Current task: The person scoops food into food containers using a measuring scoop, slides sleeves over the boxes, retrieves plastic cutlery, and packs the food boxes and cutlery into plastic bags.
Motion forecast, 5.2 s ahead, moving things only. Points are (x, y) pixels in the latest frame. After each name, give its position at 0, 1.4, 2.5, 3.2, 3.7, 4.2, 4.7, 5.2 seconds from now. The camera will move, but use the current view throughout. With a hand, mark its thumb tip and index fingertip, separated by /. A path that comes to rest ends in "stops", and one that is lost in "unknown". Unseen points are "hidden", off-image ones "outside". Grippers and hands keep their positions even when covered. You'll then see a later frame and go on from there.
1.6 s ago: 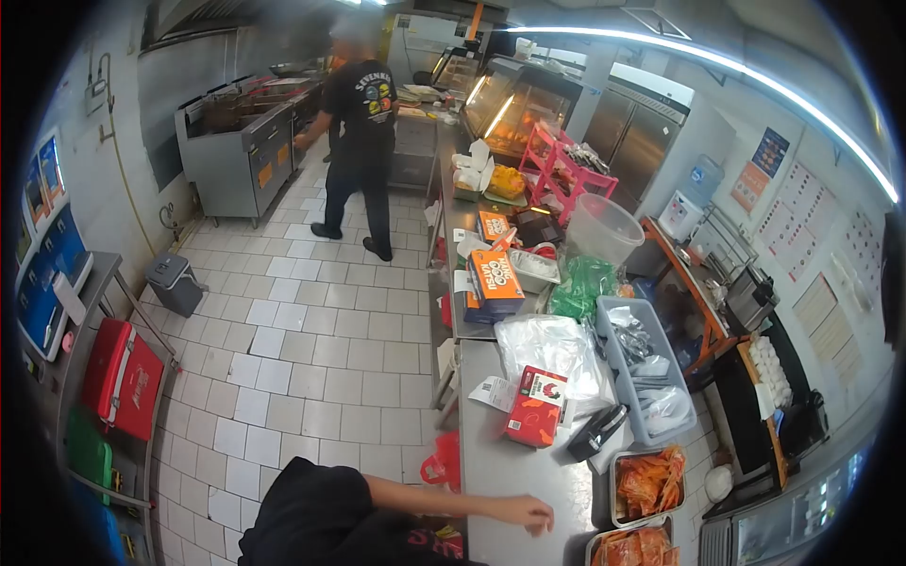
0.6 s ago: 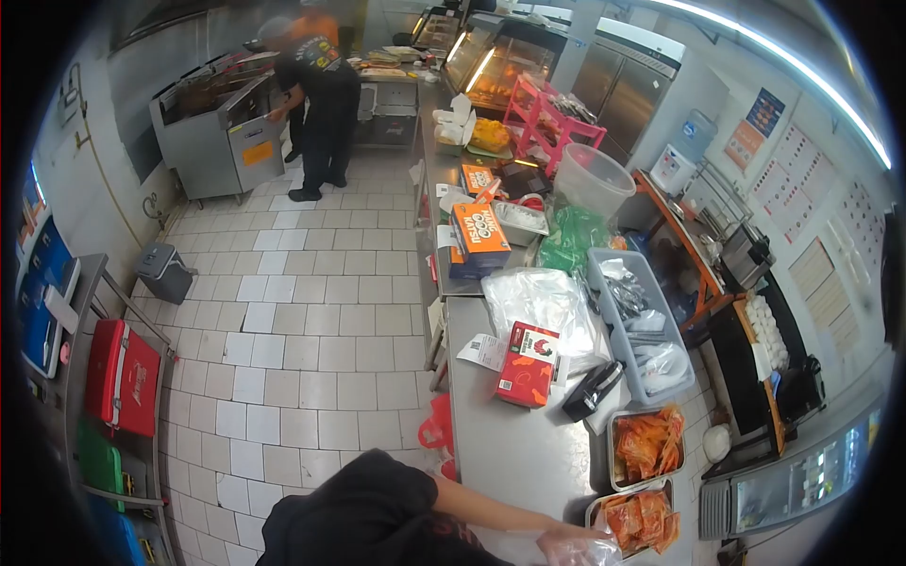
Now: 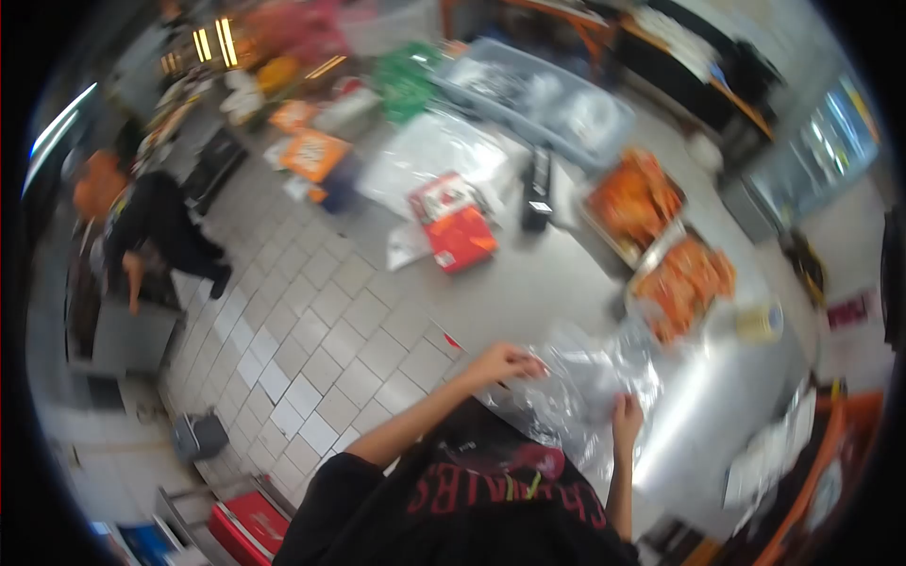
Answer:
red food box: (453, 222) (453, 222) (453, 222) (464, 214) (631, 235) (617, 259) (669, 280) (492, 292)
clear plastic bag: (583, 396) (576, 372) (554, 330) (542, 375) (550, 345) (537, 305) (555, 295) (525, 226)
white paper receipt: (406, 246) (406, 246) (406, 246) (406, 246) (567, 249) (541, 243) (483, 143) (483, 143)
left hand: (535, 367)/(539, 368) (534, 373)/(539, 369) (532, 361)/(534, 339) (539, 333)/(554, 321) (536, 325)/(547, 317) (525, 234)/(531, 226) (541, 352)/(556, 312) (481, 243)/(502, 247)
right hand: (622, 395)/(618, 400) (544, 380)/(541, 388) (634, 312)/(637, 287) (449, 234)/(465, 173) (624, 273)/(671, 195) (601, 283)/(656, 219) (647, 297)/(716, 243) (505, 333)/(507, 263)

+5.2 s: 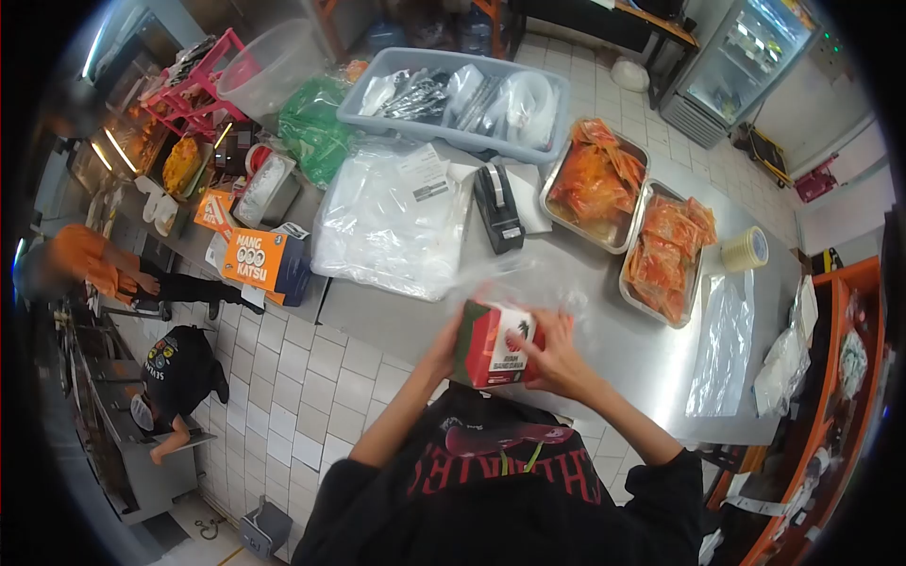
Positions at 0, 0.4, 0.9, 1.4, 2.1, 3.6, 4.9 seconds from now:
red food box: (497, 344) (519, 365) (512, 330) (437, 302) (466, 304) (505, 301) (518, 321)
clear plastic bag: (521, 300) (530, 369) (453, 327) (393, 277) (406, 271) (495, 307) (551, 329)
plastic-wrapped white cutlery: hidden hidden hidden (384, 88) (461, 53) hidden hidden
left hand: (471, 308)/(491, 297) (527, 400)/(536, 390) (405, 373)/(422, 357) (411, 312)/(410, 303) (424, 289)/(439, 268) (460, 327)/(447, 290) (531, 346)/(541, 324)
right hand: (525, 382)/(509, 329) (523, 386)/(503, 349) (625, 356)/(622, 322) (368, 100)/(373, 99) (467, 157)/(472, 131) (542, 364)/(528, 325) (572, 381)/(572, 353)

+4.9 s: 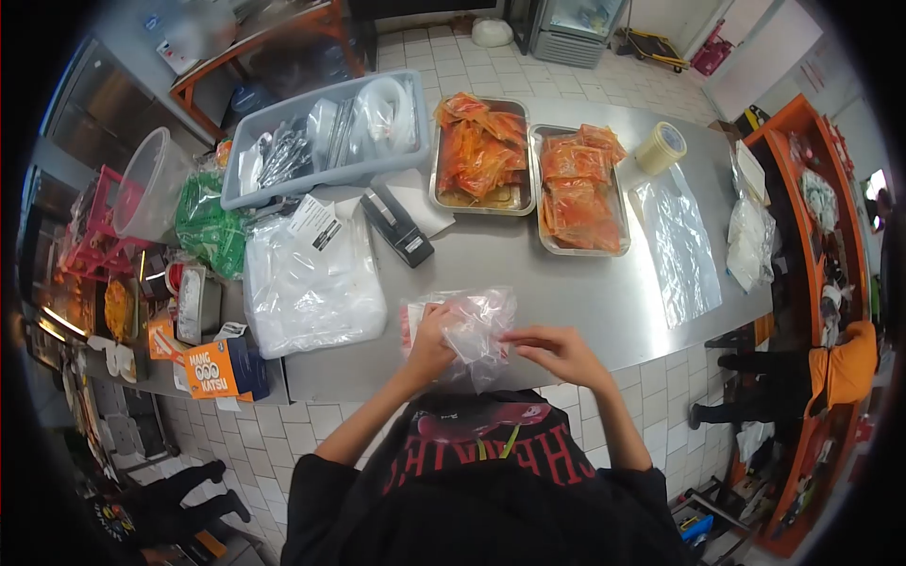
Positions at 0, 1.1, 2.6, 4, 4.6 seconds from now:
red food box: (450, 327) (421, 356) (378, 337) (388, 350) (393, 340)
clear plastic bag: (467, 333) (444, 404) (383, 342) (389, 343) (384, 336)
left hand: (472, 345)/(473, 320) (388, 312)/(431, 305) (399, 369)/(394, 349) (399, 365)/(393, 362) (389, 342)/(382, 334)
right hand: (522, 364)/(511, 337) (429, 384)/(404, 375) (220, 242)/(217, 238) (418, 339)/(410, 333) (395, 351)/(395, 340)

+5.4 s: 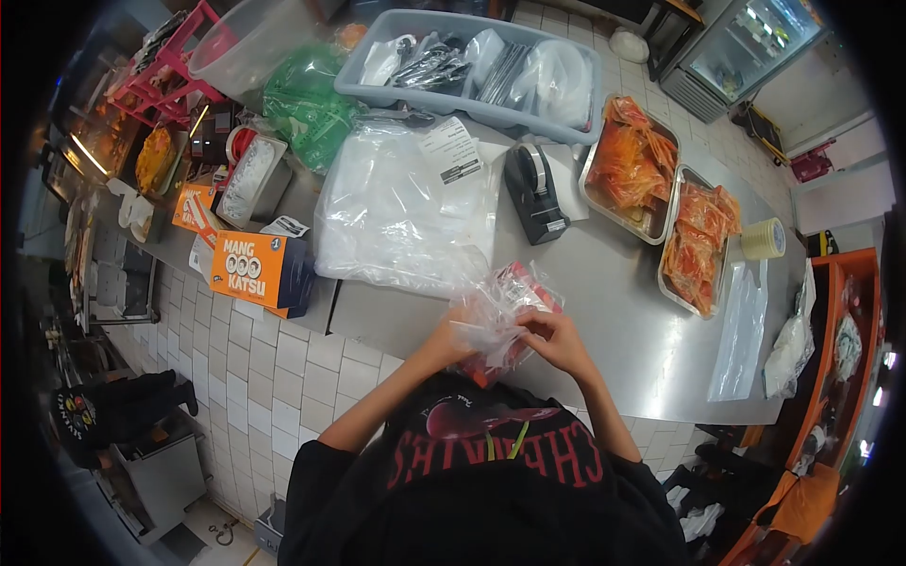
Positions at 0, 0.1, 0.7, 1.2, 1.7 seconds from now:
left hand: (493, 338)/(490, 325) (494, 341)/(493, 326) (488, 349)/(490, 327) (494, 346)/(496, 330) (456, 180)/(476, 145)
right hand: (520, 330)/(515, 324) (520, 331)/(516, 327) (521, 333)/(517, 328) (519, 334)/(517, 329) (566, 204)/(571, 205)

